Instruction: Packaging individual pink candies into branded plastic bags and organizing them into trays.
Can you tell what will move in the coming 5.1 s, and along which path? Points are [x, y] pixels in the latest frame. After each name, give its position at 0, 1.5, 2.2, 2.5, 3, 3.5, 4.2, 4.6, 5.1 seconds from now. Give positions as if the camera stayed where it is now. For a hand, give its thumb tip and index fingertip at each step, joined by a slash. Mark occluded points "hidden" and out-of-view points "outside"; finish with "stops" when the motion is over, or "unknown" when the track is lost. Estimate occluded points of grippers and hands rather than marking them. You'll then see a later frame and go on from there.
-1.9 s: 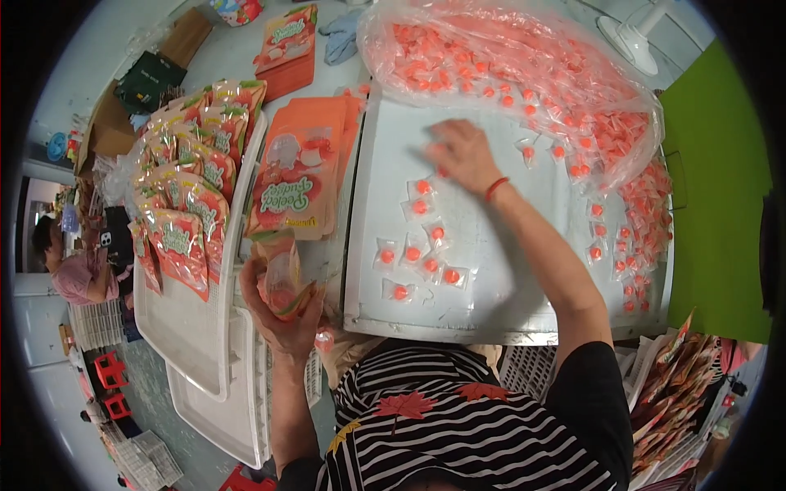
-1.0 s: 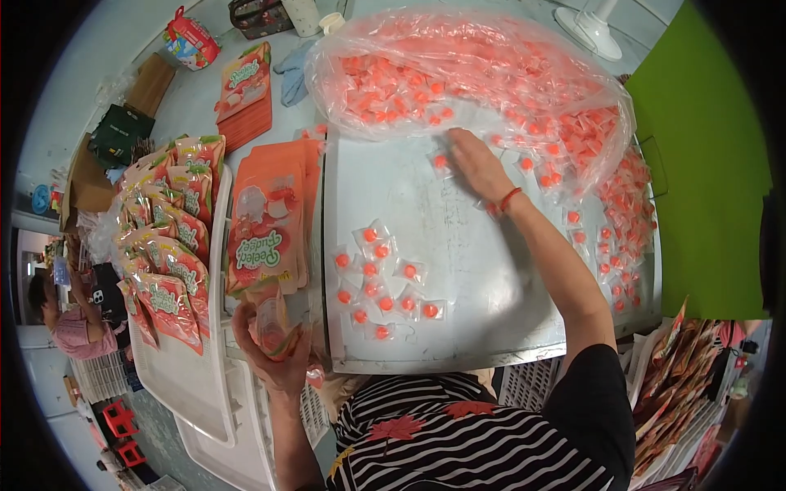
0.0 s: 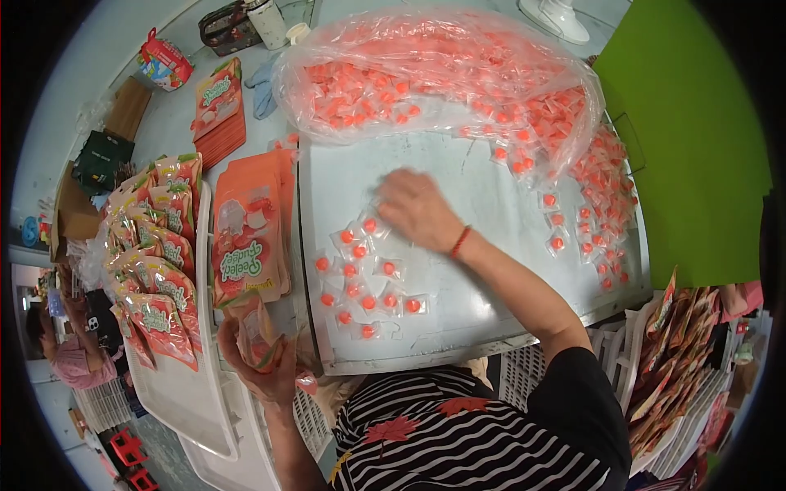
pink Peeled Fudge pouch: [255, 334] [298, 302] [310, 308] [307, 298] [304, 304] [309, 306] [330, 300] [315, 296] [317, 287]
handful of wrapped pink candies: [391, 206] [365, 221] [373, 238] [377, 247] [394, 281] [410, 312] [439, 321] [415, 289] [339, 270]
left hand: [283, 343]/[224, 324] [352, 293]/[277, 265] [377, 300]/[326, 254] [370, 299]/[314, 247] [373, 304]/[321, 255] [383, 306]/[335, 263] [378, 312]/[336, 265] [365, 307]/[307, 262] [367, 298]/[291, 263]
right hand: [394, 207]/[391, 187] [358, 229]/[371, 224] [354, 275]/[356, 266] [352, 240]/[349, 237] [402, 301]/[366, 272] [355, 316]/[354, 320] [402, 333]/[397, 310] [356, 283]/[372, 269] [324, 217]/[330, 250]

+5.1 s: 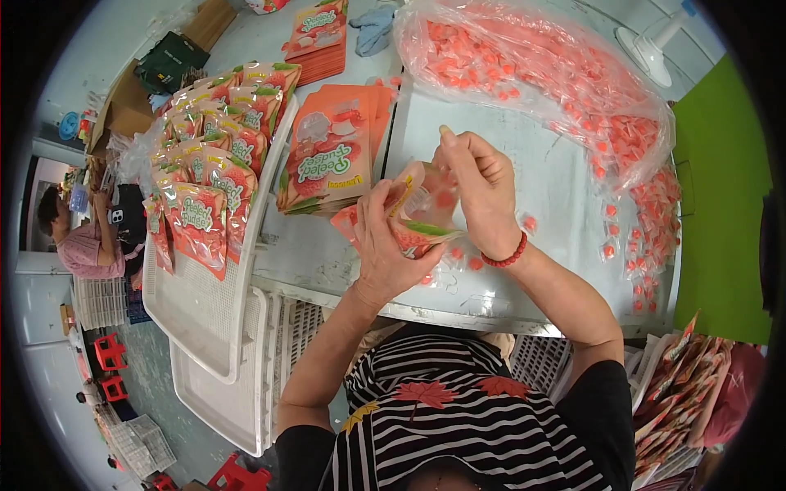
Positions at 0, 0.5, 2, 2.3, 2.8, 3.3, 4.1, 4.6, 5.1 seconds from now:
pink Peeled Fudge pouch: [398, 215] [300, 224] [388, 212] [379, 224] [283, 239] [279, 256] [378, 207] [359, 223] [353, 216]
handful of wrapped pink candies: [454, 260] [454, 260] [454, 193] hidden hidden hidden hidden hidden hidden
handful of wrapped pink candies: hidden hidden hidden hidden [438, 174] [413, 190] [422, 139] hidden hidden
left hand: [438, 241]/[385, 181] [358, 246]/[266, 217] [424, 225]/[385, 184] [434, 223]/[393, 183] [339, 247]/[246, 234] [326, 263]/[238, 260] [424, 223]/[356, 188] [433, 221]/[375, 179] [408, 242]/[309, 195]
right hand: [447, 141]/[440, 174] [462, 266]/[482, 216] [464, 154]/[446, 145] [424, 171]/[413, 161] [511, 195]/[521, 177] [394, 195]/[398, 171] [420, 133]/[420, 113] [375, 196]/[387, 184] [382, 249]/[393, 226]

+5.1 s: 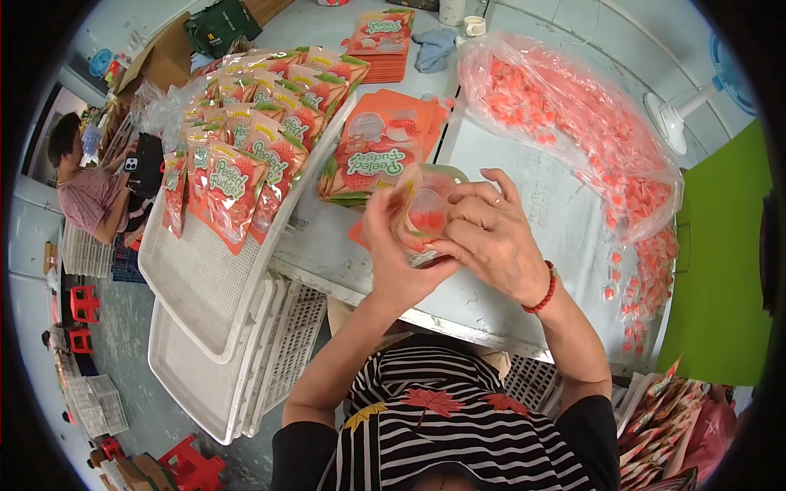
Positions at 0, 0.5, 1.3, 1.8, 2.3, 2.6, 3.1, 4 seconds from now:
pink Peeled Fudge pouch: [415, 215] [414, 269] [424, 277] [423, 278] [391, 268] [354, 270] [286, 281] [175, 179]
left hand: [455, 250]/[376, 185] [398, 226]/[413, 233] [411, 239]/[423, 223] [413, 235]/[423, 222] [377, 223]/[385, 233] [340, 231]/[345, 240] [283, 238]/[290, 243] [224, 203]/[183, 200]
right hand: [439, 250]/[455, 231] [452, 299]/[468, 279] [466, 243]/[485, 226] [446, 264]/[459, 249] [450, 260]/[462, 247] [428, 272]/[434, 258] [325, 266]/[347, 254] [206, 166]/[212, 153]

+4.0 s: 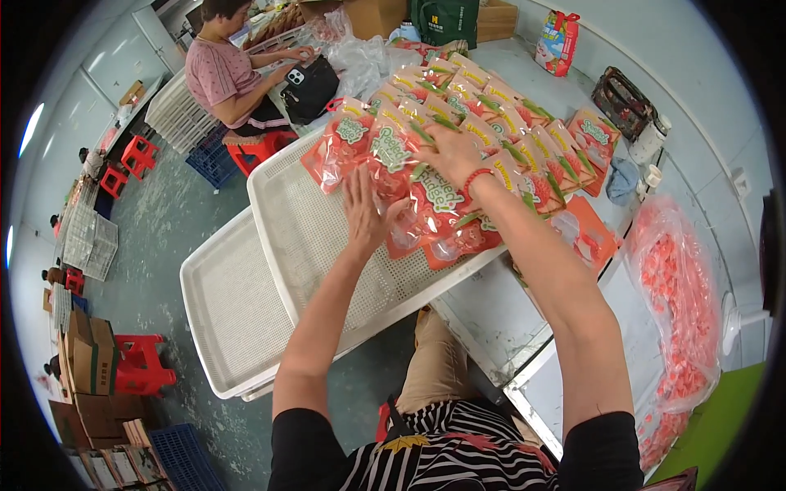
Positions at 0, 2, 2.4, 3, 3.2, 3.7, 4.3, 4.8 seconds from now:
pink Peeled Fudge pouch: [393, 150] [382, 162] stops
pink Peeled Fudge pouch: [577, 243] [583, 276] [608, 297] [603, 336] [615, 333] [620, 376] [606, 386] [605, 349]
left hand: [401, 201]/[360, 167] [558, 295]/[554, 286] [583, 334]/[584, 325] [584, 370]/[602, 358] [587, 382]/[608, 373] [590, 415]/[617, 402] [581, 423]/[627, 388] [585, 374]/[624, 336]
right hand: [416, 157]/[426, 148] [549, 342]/[547, 334] [600, 338]/[589, 344] [583, 375]/[575, 373] [604, 372]/[598, 361] [612, 373]/[614, 359] [592, 390]/[589, 366] [642, 381]/[641, 372]

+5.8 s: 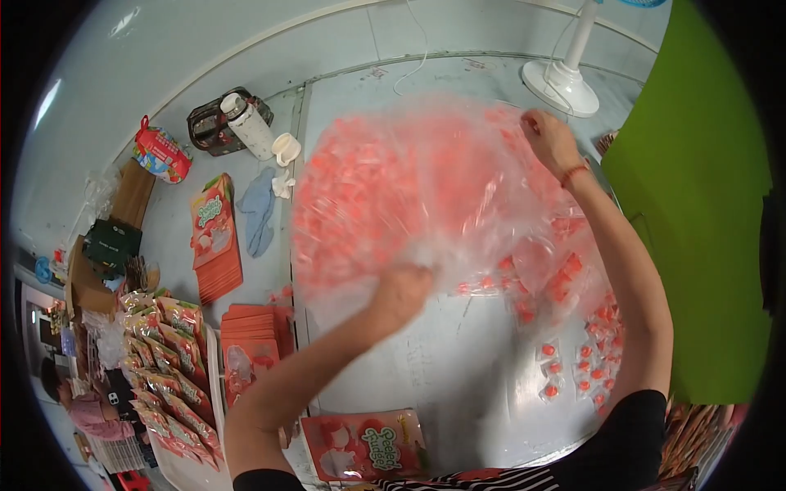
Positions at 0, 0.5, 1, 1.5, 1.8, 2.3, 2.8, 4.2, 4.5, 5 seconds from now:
large clear plastic bag of pink candies: [442, 203] [432, 225] [424, 222] [452, 211] [450, 189] [446, 230] [441, 241] [456, 268] [450, 240] [447, 243]
left hand: [424, 285]/[428, 275] [436, 352]/[437, 346] [446, 348]/[449, 342] [467, 286]/[462, 267] [448, 246]/[434, 216] [348, 264]/[358, 239] [238, 260]/[248, 247] [335, 147]/[326, 147] [307, 66]/[305, 79] unknown
right hand: [527, 127]/[526, 119] [429, 112]/[454, 104] [450, 98]/[466, 97] [471, 51]/[478, 64] outside/[452, 15] [461, 26]/[466, 49] outside/[474, 20] [576, 146]/[582, 158] [593, 69]/[591, 83] unknown

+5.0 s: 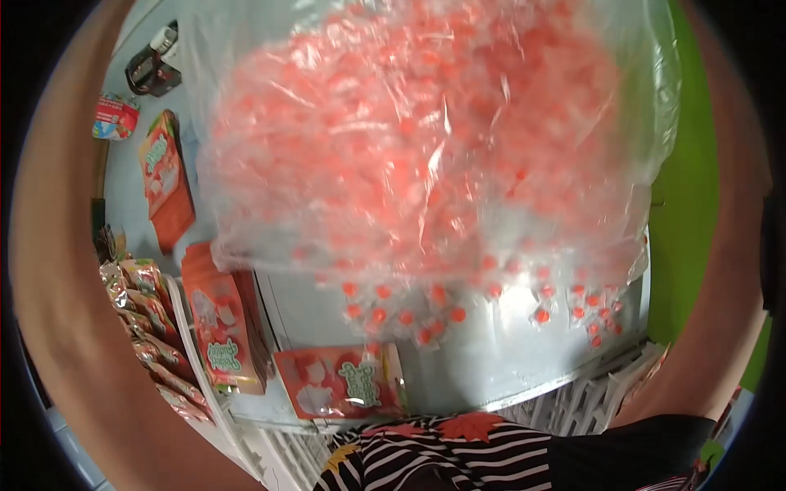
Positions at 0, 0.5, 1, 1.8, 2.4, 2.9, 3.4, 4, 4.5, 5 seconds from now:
pink Peeled Fudge pouch: [341, 382] [341, 382] [341, 382] [341, 382] [329, 361] [338, 345] [343, 330] [330, 373] [313, 352] [308, 365]
large clear plastic bag of pink candies: [365, 151] [361, 155] [371, 163] [370, 227] outside stops

